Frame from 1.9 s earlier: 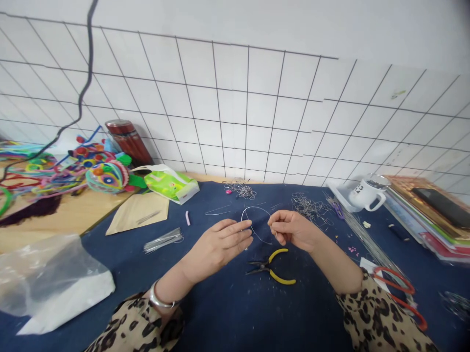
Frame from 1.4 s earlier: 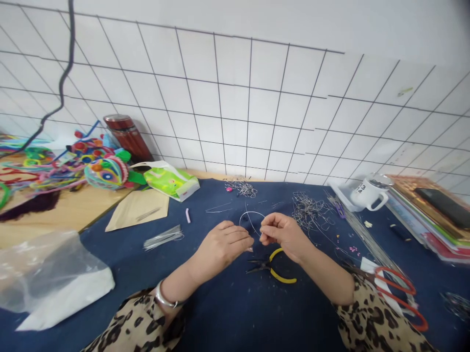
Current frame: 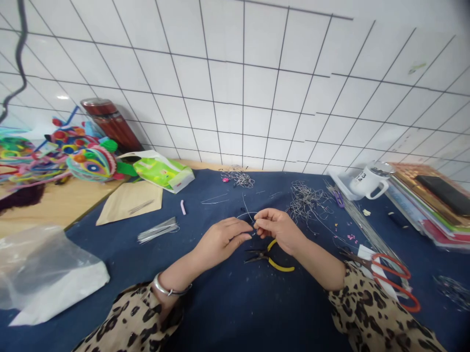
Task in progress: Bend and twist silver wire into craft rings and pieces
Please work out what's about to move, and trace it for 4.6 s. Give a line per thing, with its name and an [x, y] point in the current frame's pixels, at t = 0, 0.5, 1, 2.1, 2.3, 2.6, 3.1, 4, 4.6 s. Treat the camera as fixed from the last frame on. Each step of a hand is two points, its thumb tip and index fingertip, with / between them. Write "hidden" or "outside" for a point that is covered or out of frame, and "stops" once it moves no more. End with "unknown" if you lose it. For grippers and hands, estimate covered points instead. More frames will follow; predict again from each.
thin silver wire loop: [245, 223] [243, 235] [245, 240] [242, 244] [242, 245] [242, 247] [242, 248] [252, 255] [257, 258]
yellow-handled pliers: [268, 255] [268, 255] [268, 255] [271, 249] [267, 253] [268, 255] [269, 255] [274, 250] [277, 248]
left hand: [249, 237]/[256, 231] [246, 230]/[252, 225] [242, 233]/[252, 229] [242, 229]/[246, 234] [242, 230]/[245, 237] [243, 232]/[246, 239] [244, 233]/[247, 242] [252, 239]/[255, 246] [257, 245]/[257, 253]
right hand: [259, 221]/[257, 218] [253, 234]/[252, 227] [257, 228]/[257, 227] [274, 248]/[267, 256] [271, 250]/[264, 261] [272, 250]/[266, 263] [271, 250]/[266, 268] [274, 257]/[273, 250] [274, 254]/[278, 242]

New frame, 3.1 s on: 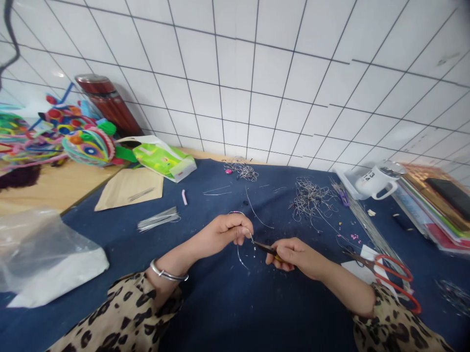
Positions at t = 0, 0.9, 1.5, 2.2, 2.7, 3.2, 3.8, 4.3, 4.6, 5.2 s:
thin silver wire loop: [246, 243] [257, 251] [261, 255] [253, 235] [255, 236] [257, 238] [260, 239] [260, 241] [258, 245] [259, 247]
yellow-handled pliers: [273, 251] [279, 247] [282, 245] [275, 242] stops
left hand: [249, 229]/[251, 237] [258, 235]/[260, 242] [262, 241]/[262, 249] [245, 225]/[250, 221] [246, 227]/[251, 225] [249, 229]/[253, 230] [253, 230]/[255, 236] [251, 234]/[256, 238] [251, 236]/[255, 243] [255, 237]/[256, 245]
right hand: [277, 247]/[270, 264] [279, 254]/[277, 246] [279, 251]/[282, 239] [276, 243]/[272, 230] [268, 239]/[262, 231] [270, 238]/[263, 229] [270, 236]/[268, 231] [270, 238]/[267, 236] [268, 238]/[266, 238] [268, 238]/[266, 240]

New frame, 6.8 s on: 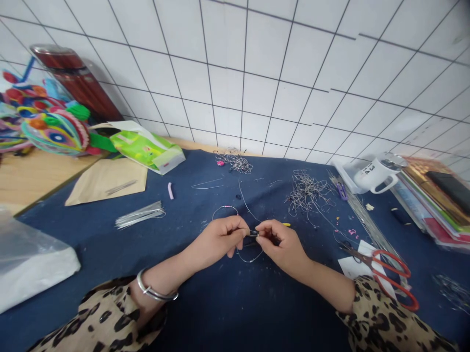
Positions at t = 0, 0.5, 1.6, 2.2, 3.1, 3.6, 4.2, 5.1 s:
thin silver wire loop: [250, 246] [252, 250] [249, 242] [248, 245] [236, 233] [236, 224] stops
left hand: [248, 231]/[248, 238] [251, 235]/[253, 242] [249, 226]/[247, 237] [253, 231]/[254, 238] [241, 216]/[241, 226] [234, 209]/[235, 220] [237, 212]/[237, 221] [242, 216]/[242, 230]
right hand: [261, 238]/[257, 230] [260, 241]/[257, 240] [258, 242]/[256, 237] [261, 241]/[258, 242] [269, 248]/[267, 237] [277, 249]/[271, 238] [264, 243]/[255, 248] [263, 239]/[257, 246]

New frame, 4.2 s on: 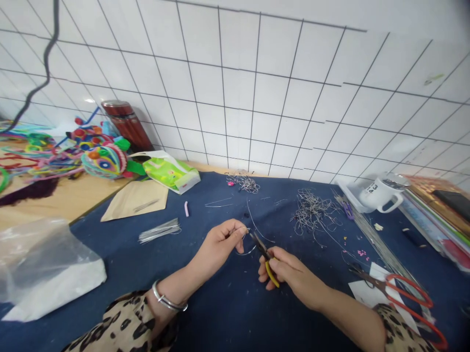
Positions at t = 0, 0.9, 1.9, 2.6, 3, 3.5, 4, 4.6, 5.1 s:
thin silver wire loop: [245, 241] [247, 241] [249, 246] stops
yellow-handled pliers: [267, 257] [268, 257] [269, 256] [270, 247] [269, 247] [269, 258] stops
left hand: [246, 228]/[246, 237] [250, 233]/[250, 246] [250, 233]/[249, 248] [249, 231]/[253, 237] [247, 228]/[250, 234] [250, 235]/[250, 244] [251, 238]/[253, 245] [250, 240]/[254, 244] [247, 239]/[253, 237]
right hand: [270, 259]/[262, 265] [269, 255]/[264, 262] [270, 255]/[265, 262] [275, 252]/[268, 255] [272, 254]/[265, 256] [271, 257]/[264, 263] stops

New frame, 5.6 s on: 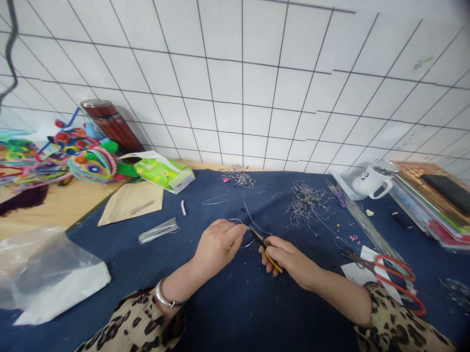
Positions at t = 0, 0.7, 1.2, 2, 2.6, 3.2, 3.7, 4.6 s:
left hand: [241, 234]/[247, 231] [243, 236]/[248, 233] [242, 237]/[248, 234] [245, 228]/[247, 232] [238, 230]/[241, 230] [245, 242]/[248, 240] [246, 243]/[250, 241] [248, 244]/[253, 241]

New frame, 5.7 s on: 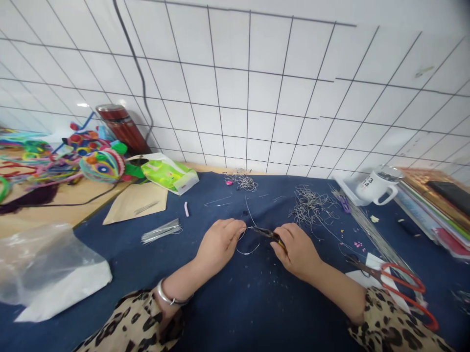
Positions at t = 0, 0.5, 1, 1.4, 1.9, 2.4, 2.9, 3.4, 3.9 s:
thin silver wire loop: [248, 241] [248, 241] [245, 245] [243, 247] [246, 245] [253, 249] [256, 256] stops
left hand: [243, 230]/[248, 229] [245, 231]/[250, 229] [245, 235]/[252, 231] [241, 236]/[251, 230] [246, 232]/[247, 239] [249, 232]/[250, 238] [253, 236]/[253, 243] [254, 239]/[254, 245] [255, 239]/[253, 247]
right hand: [275, 243]/[274, 235] [273, 245]/[274, 238] [272, 248]/[271, 241] [271, 249]/[271, 244] [272, 249]/[272, 243] [271, 249]/[271, 238] [270, 252]/[272, 237] stops

